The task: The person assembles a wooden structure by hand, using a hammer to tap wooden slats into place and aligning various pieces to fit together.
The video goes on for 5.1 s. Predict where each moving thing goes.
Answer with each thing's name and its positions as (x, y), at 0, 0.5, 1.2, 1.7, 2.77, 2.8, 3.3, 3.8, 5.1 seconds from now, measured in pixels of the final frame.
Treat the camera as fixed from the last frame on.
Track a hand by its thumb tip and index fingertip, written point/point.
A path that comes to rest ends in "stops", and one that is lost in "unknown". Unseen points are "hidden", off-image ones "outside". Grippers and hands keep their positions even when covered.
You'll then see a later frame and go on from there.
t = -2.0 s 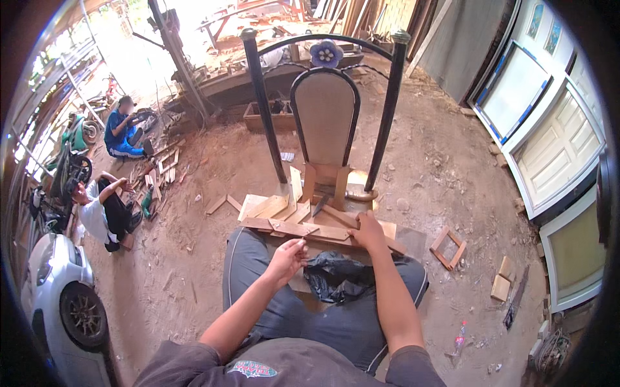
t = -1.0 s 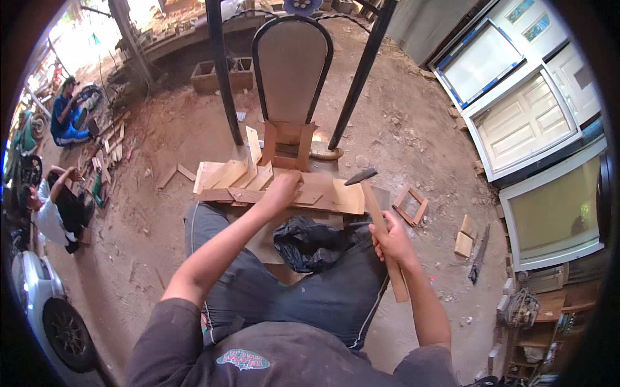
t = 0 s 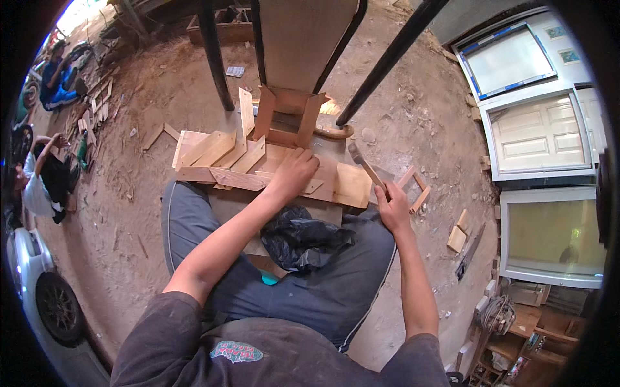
wooden-handled hammer: (374, 177) (367, 182) (365, 185) (361, 183) stops
right hand: (374, 189)/(380, 188) (366, 193)/(377, 186) stops

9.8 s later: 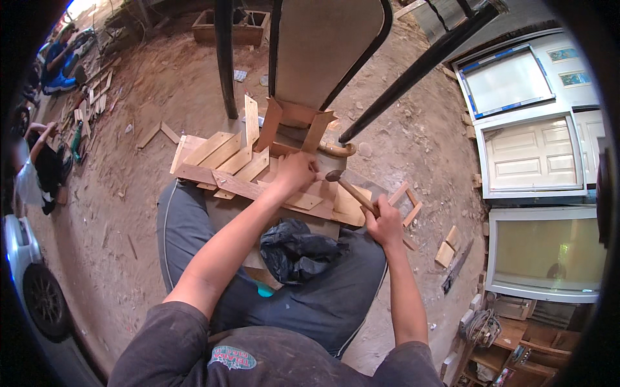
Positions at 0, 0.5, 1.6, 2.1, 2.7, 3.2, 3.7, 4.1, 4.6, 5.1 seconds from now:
wooden-handled hammer: (361, 199) (363, 199) (380, 213) (357, 218) (325, 210) stops
three joined wooden slats: (242, 187) (242, 187) (242, 187) (242, 187) (242, 187) (242, 187) (246, 185) (244, 183) (247, 169) (275, 174)
left hand: (317, 179)/(315, 174) (319, 178)/(315, 173) (292, 182)/(289, 178) (248, 226)/(244, 224) (248, 227)/(248, 222) (251, 226)/(252, 222) (231, 203)/(225, 202) (205, 182)/(200, 179) (208, 186)/(204, 182) (241, 199)/(235, 193)
right hand: (365, 208)/(377, 207) (365, 208)/(377, 207) (393, 192)/(386, 198) (346, 197)/(348, 197) (319, 194)/(321, 191) (319, 202)/(330, 204) (300, 203)/(308, 189) (299, 205)/(303, 191) (294, 200)/(303, 188) (291, 202)/(306, 192)

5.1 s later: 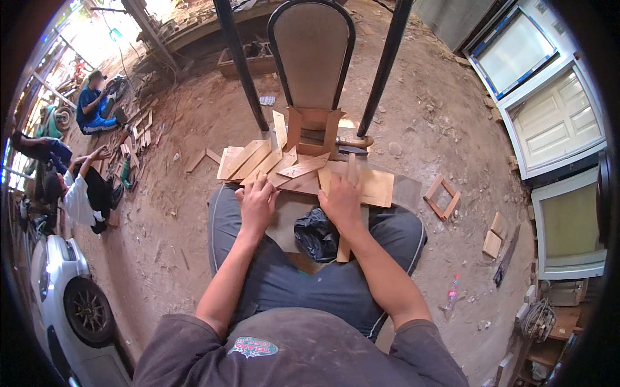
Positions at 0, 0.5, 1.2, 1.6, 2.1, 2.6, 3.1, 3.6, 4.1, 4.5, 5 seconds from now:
three joined wooden slats: (302, 167) (310, 164) (312, 167) (312, 165) (312, 164) (313, 164) (302, 154) (297, 177) (318, 233) (326, 246) (336, 267)
small metal nail: hidden hidden hidden hidden hidden hidden hidden hidden (251, 232) (261, 247) (274, 266)
left hand: (277, 194)/(272, 189) (293, 197)/(289, 195) (296, 207)/(293, 205) (298, 199)/(299, 202) (297, 199)/(298, 202) (297, 197)/(297, 200) (284, 192)/(286, 192) (237, 200)/(238, 199) (251, 230)/(250, 229) (261, 245)/(261, 244) (271, 266)/(271, 264)
right hand: (321, 192)/(332, 182) (312, 199)/(325, 189) (319, 198)/(332, 183) (322, 201)/(335, 178) (319, 202)/(335, 179) (320, 201)/(336, 178) (341, 187)/(354, 176) (377, 172)/(378, 162) (353, 172)/(350, 175) (335, 180)/(332, 183) (322, 204)/(322, 205)

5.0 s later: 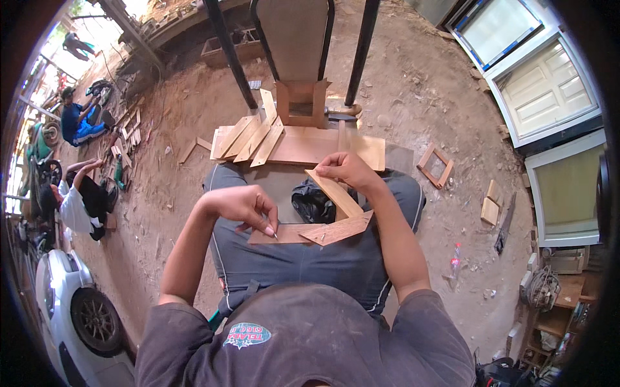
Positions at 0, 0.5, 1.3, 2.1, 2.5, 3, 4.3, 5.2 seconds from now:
three joined wooden slats: (336, 230) (336, 230) (339, 237) (306, 210) (309, 136) (309, 138) (296, 140) (310, 144)
small metal nail: (274, 234) (287, 203) (310, 196) (296, 170) hidden hidden hidden hidden
left hand: (271, 234)/(271, 233) (285, 202)/(283, 203) (309, 197)/(305, 199) (294, 174)/(290, 170) (288, 145)/(287, 139) (297, 177)/(293, 172) (258, 172)/(261, 172) (275, 184)/(277, 183)
right hand: (316, 170)/(317, 171) (315, 172)/(316, 174) (314, 179)/(320, 180) (330, 155)/(328, 149) (343, 147)/(337, 140) (327, 173)/(334, 169) (359, 136)/(359, 139) (338, 141)/(341, 140)

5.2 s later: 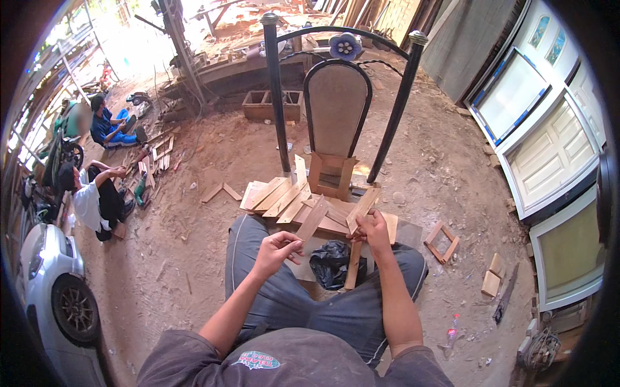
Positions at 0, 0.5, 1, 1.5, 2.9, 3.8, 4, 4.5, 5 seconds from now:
three joined wooden slats: (335, 213) (335, 217) (330, 231) (316, 261) (319, 254) (325, 234) (326, 235) (324, 236) (321, 237)
left hand: (299, 242)/(301, 242) (292, 243)/(293, 244) (268, 223)/(267, 226) (276, 213)/(275, 216) (291, 187)/(290, 189) (299, 221)/(299, 223) stops
right hand: (359, 214)/(361, 213) (355, 220)/(360, 214) (348, 233)/(350, 221) (337, 251)/(333, 237) (338, 243)/(338, 232) (340, 232)/(344, 225) (341, 231)/(346, 224) (336, 238)/(349, 218) (328, 244)/(346, 219)

